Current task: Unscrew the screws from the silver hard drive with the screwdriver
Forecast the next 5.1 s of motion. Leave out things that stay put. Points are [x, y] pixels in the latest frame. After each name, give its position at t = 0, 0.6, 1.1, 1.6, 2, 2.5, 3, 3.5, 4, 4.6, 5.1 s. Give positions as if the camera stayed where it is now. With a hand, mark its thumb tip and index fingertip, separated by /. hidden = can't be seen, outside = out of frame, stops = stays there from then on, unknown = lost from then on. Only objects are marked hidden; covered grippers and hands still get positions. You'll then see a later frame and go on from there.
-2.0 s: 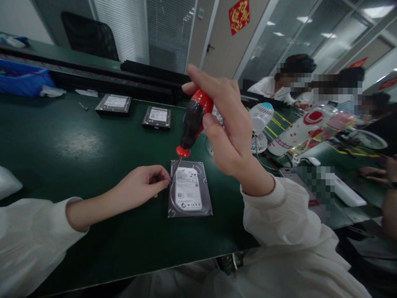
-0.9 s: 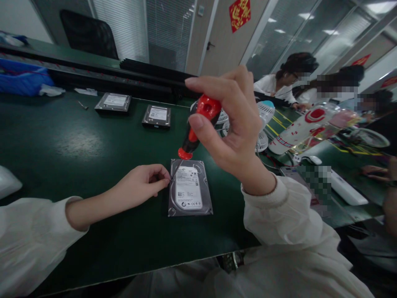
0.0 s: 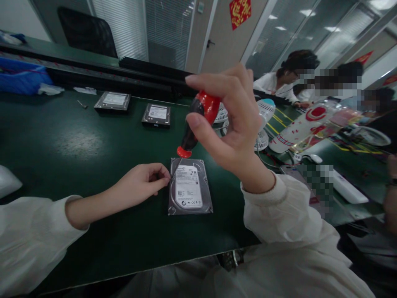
red and black screwdriver: [194, 128] [191, 124] [193, 121] [193, 119] [194, 120] [196, 124] [197, 125] [196, 120] stops
right hand: [195, 117]/[185, 85] [197, 120]/[186, 87] [217, 114]/[181, 77] [210, 108]/[178, 67] [213, 106]/[188, 66] [203, 110]/[192, 80] [206, 102]/[189, 77] [211, 100]/[181, 72] [209, 105]/[187, 60] [212, 102]/[186, 70] [213, 101]/[183, 68]

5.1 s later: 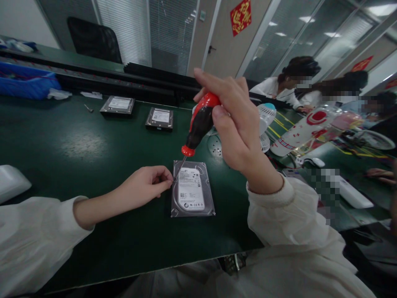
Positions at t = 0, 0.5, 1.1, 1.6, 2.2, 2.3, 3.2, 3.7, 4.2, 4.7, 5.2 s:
red and black screwdriver: [199, 126] [201, 129] [201, 128] [204, 127] [201, 134] [200, 132] [200, 129] [203, 135] [199, 132] [201, 131] [204, 133]
right hand: [217, 108]/[188, 78] [211, 111]/[194, 88] [215, 111]/[187, 86] [221, 107]/[200, 78] [203, 118]/[193, 89] [209, 121]/[193, 77] [214, 130]/[210, 87] [206, 133]/[213, 93] [217, 130]/[209, 86] [222, 130]/[213, 80] [216, 128]/[221, 80]

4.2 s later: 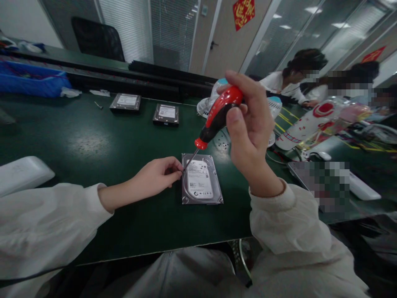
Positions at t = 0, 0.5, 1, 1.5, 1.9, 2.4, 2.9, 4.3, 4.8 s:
right hand: [231, 118]/[225, 76] [236, 118]/[229, 70] [230, 117]/[236, 70] [229, 118]/[230, 75] [230, 117]/[224, 78] [231, 122]/[227, 77] [222, 125]/[227, 76] [229, 121]/[223, 70] [224, 122]/[230, 73]

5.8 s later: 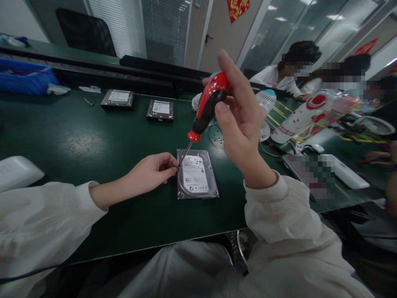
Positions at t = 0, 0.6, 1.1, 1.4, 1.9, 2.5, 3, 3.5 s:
left hand: [180, 169]/[178, 169] [179, 169]/[178, 169] [180, 169]/[177, 169] [179, 169]/[178, 169] [179, 169]/[177, 169] [180, 169]/[177, 169] [180, 170]/[178, 169] [178, 162]/[175, 168]
right hand: [219, 111]/[217, 58] [211, 116]/[215, 64] [218, 114]/[219, 66] [214, 112]/[217, 60] [223, 114]/[219, 58] [215, 113]/[216, 67] [219, 114]/[216, 67] [218, 111]/[216, 65]

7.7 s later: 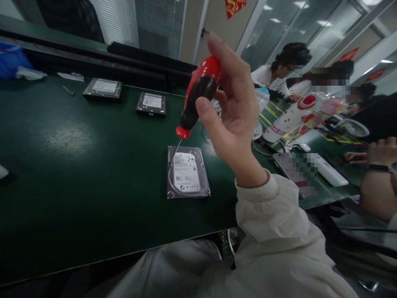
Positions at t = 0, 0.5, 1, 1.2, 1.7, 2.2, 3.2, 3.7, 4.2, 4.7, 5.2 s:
red and black screwdriver: [194, 103] [195, 103] [196, 101] [194, 97] [196, 100] [200, 100] [208, 102] [245, 93] [228, 176] [223, 180] [223, 180]
right hand: [208, 109]/[205, 51] [208, 111]/[207, 47] [207, 105]/[213, 45] [209, 110]/[206, 48] [198, 105]/[204, 50] [203, 104]/[206, 51] [206, 98]/[219, 45] [239, 97]/[268, 62] [220, 181]/[222, 175] [228, 169]/[230, 167] [215, 137]/[212, 137]

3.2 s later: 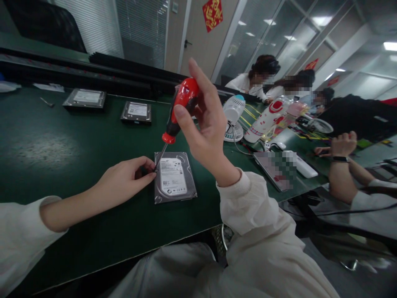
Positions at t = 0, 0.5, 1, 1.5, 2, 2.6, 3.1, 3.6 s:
red and black screwdriver: [179, 113] [208, 106] [206, 175] [203, 179] stops
small metal screw: hidden hidden hidden hidden hidden hidden [194, 129] [156, 155]
left hand: [158, 173]/[154, 172] [157, 173]/[154, 171] [156, 174]/[153, 171] [156, 174]/[152, 171] [156, 174]/[153, 172] [156, 175]/[153, 171] [154, 168]/[152, 163] [155, 159]/[156, 155]
right hand: [180, 109]/[187, 66] [209, 106]/[228, 79] [205, 181]/[206, 176] [211, 169]/[214, 168] [200, 140]/[197, 141] [201, 140]/[198, 142] [194, 130]/[193, 132] [159, 155]/[158, 156]

